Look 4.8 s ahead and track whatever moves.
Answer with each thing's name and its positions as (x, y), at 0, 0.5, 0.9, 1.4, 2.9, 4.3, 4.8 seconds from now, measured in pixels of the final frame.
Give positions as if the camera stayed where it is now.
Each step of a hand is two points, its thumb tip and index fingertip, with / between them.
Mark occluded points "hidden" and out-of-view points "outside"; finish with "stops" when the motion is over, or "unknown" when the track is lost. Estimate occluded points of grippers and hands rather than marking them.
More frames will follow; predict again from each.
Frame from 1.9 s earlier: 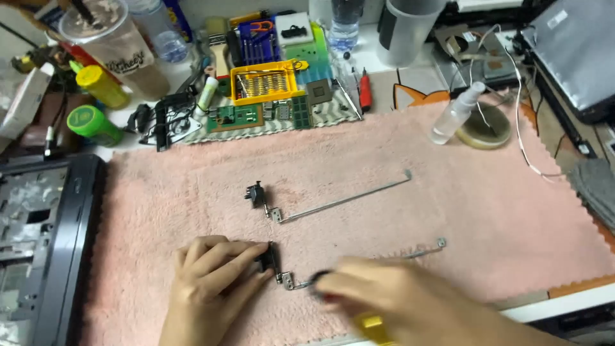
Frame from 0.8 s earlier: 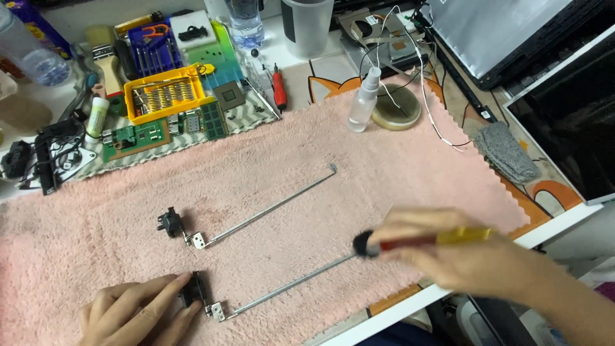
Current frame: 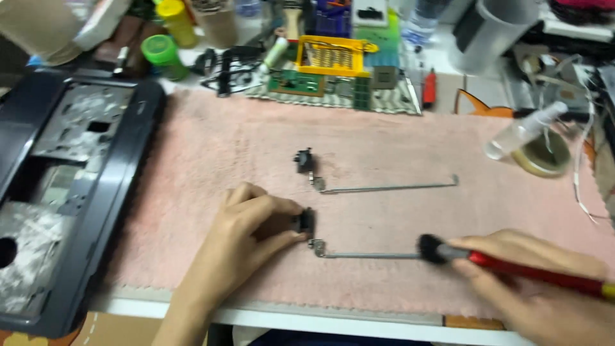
red and yellow paintbrush: (509, 268) (360, 249) (354, 254) (373, 204) (286, 195) (271, 212) (396, 158)
laptop hinge with long metal arm: (351, 256) (300, 234) (301, 230) (321, 255) (326, 253) (333, 248) (346, 251)
left hand: (303, 239)/(300, 213) (296, 241)/(294, 216) (294, 240)/(293, 218) (294, 239)/(290, 218) (294, 237)/(284, 225) (299, 243)/(287, 232) (302, 240)/(294, 214)
right hand: (460, 263)/(448, 245) (321, 255)/(317, 237) (317, 268)/(310, 259) (324, 213)/(321, 207) (275, 200)/(310, 210) (271, 229)/(289, 210) (328, 175)/(331, 159)

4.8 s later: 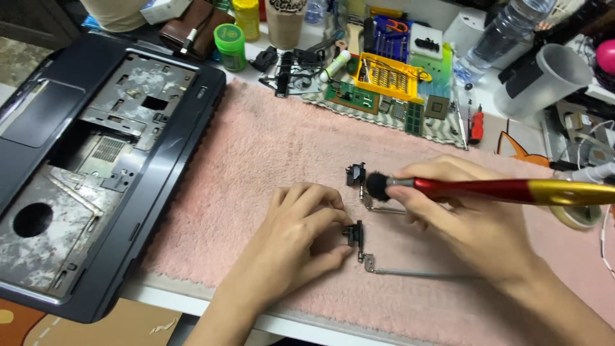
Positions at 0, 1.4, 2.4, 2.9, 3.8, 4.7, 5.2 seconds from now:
red and yellow paintbrush: (476, 190) (426, 225) (387, 243) (417, 235) (389, 235) (530, 265) (513, 285)
laptop hinge with long metal arm: (399, 273) (372, 266) (360, 255) (371, 265) (358, 248) (408, 278) (417, 258)
left hand: (351, 254)/(346, 226) (349, 246)/(354, 223) (346, 251)/(347, 222) (346, 251)/(348, 222) (347, 247)/(350, 221) (359, 258)/(363, 226) (371, 243)/(373, 219)
right hand: (398, 194)/(400, 179) (376, 251)/(373, 245) (364, 247)/(355, 239) (373, 249)/(368, 246) (361, 240)/(357, 232) (457, 268)/(460, 257) (463, 301)/(465, 254)

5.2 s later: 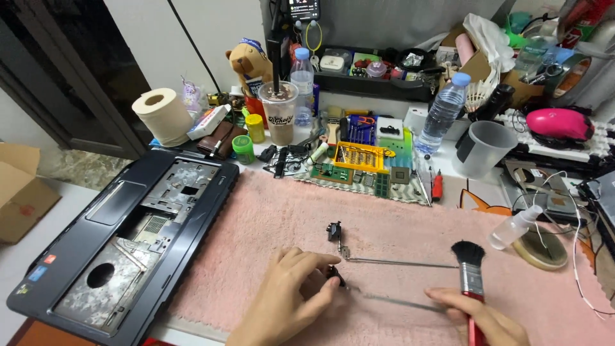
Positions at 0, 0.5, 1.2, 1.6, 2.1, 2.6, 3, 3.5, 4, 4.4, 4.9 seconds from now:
red and yellow paintbrush: (475, 322) (454, 313) (449, 308) (403, 328) (529, 343) (438, 320) (528, 310) (534, 301) (503, 283) stops
laptop hinge with long metal arm: (382, 299) (381, 276) (372, 320) (329, 299) (372, 319) (340, 320) (372, 297) (367, 281) (373, 278) (378, 275) (355, 268)
small clear spray bottle: (513, 228) (513, 228) (513, 228) (513, 228) (513, 228) (513, 228) (513, 228) (513, 228) (513, 228) (478, 218) hidden
left hand: (336, 283)/(340, 265) (330, 275)/(330, 278) (324, 299)/(325, 284) (324, 296)/(326, 285) (317, 314)/(330, 277) (323, 294)/(330, 281) (327, 300)/(329, 275) (328, 317)/(323, 279) unknown
right hand: (435, 342)/(431, 296) (417, 306)/(436, 317) (450, 313)/(414, 279) (358, 328)/(356, 314) (482, 339)/(475, 331) (385, 319)/(377, 310) (476, 303)/(463, 298) (522, 305)/(521, 300) (507, 244)/(573, 210) (470, 218)/(481, 183) (342, 239)/(334, 223)

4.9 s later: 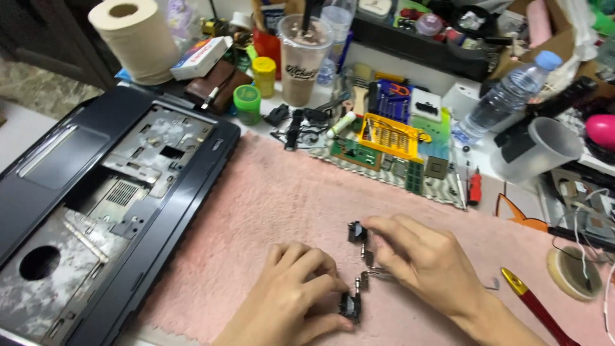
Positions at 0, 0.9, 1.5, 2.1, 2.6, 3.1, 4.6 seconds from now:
red and yellow paintbrush: (538, 309) (538, 309) (538, 309) (538, 309) (538, 309) (537, 295) (416, 241)
laptop hinge with long metal arm: (377, 275) (394, 278) (394, 278) (394, 278) (394, 278) (394, 278) (358, 286)
small clear spray bottle: hidden hidden hidden (516, 242) (519, 226) stops
left hand: (355, 329)/(343, 292) (259, 235)/(285, 241) (286, 257)/(301, 259) (324, 275)/(319, 270) (324, 281)/(333, 269) (358, 336)/(348, 282) (349, 327)/(344, 298)
right hand: (375, 247)/(365, 225) (378, 328)/(361, 302) (396, 303)/(381, 279) (529, 230)/(524, 205) (532, 321)/(544, 295) (508, 316)/(491, 298) (375, 262)/(368, 263)

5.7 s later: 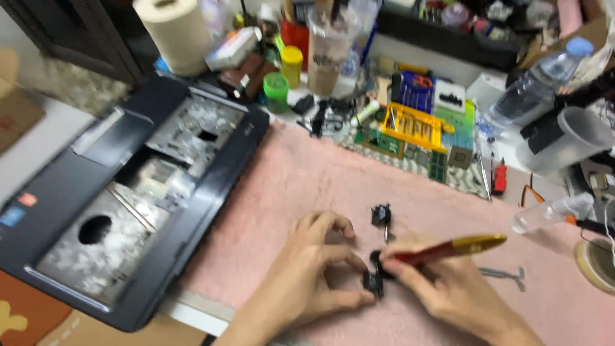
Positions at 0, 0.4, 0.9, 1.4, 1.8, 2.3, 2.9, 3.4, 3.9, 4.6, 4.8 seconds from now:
red and yellow paintbrush: (430, 254) (433, 249) (512, 269) (309, 305) (378, 286) (389, 279) (390, 280) (377, 277) (374, 289) (377, 295) (373, 301)
laptop hinge with long metal arm: (375, 277) (371, 275) (390, 253) (376, 267) (366, 277) (473, 275) (462, 269) (476, 278) (481, 280) (493, 283) (389, 256)
left hand: (373, 302)/(364, 274) (368, 303)/(361, 282) (369, 309)/(364, 280) (358, 304)/(358, 270) (364, 308)/(358, 272) (364, 306)/(360, 275) (357, 306)/(361, 267) (355, 310)/(357, 254) (356, 307)/(356, 258) (356, 305)/(356, 274) (359, 305)/(361, 278)
right hand: (395, 261)/(387, 254) (393, 263)/(386, 259) (434, 271)/(422, 264) (327, 303)/(337, 295) (369, 287)/(356, 270) (355, 285)/(345, 272) (354, 285)/(349, 276) (356, 283)/(346, 269) (360, 290)/(352, 275) (365, 296)/(362, 283) (374, 299)/(372, 285)

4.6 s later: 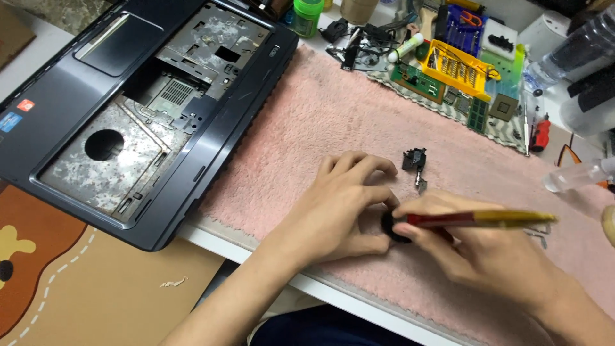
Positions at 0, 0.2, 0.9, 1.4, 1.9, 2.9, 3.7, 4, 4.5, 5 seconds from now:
red and yellow paintbrush: (452, 220) (448, 222) (542, 326) (451, 329) outside outside outside (510, 310) outside outside
laptop hinge with long metal arm: (533, 234) (419, 203) (453, 225) (474, 224) (478, 224) (491, 222) (491, 235) stops
left hand: (387, 244)/(388, 214) (389, 244)/(394, 219) (416, 250)/(410, 231) (409, 257)/(413, 231) (410, 257)/(419, 235) (414, 252)/(418, 235) (423, 258)/(410, 249) stops
right hand: (403, 234)/(398, 222) (414, 237)/(410, 223) (488, 299)/(493, 283) (428, 300)/(428, 284) (417, 305)/(416, 287) (433, 288)/(428, 277) (473, 297)/(480, 281) (463, 291)/(448, 263) (467, 333)/(440, 293) (466, 312)/(461, 290)

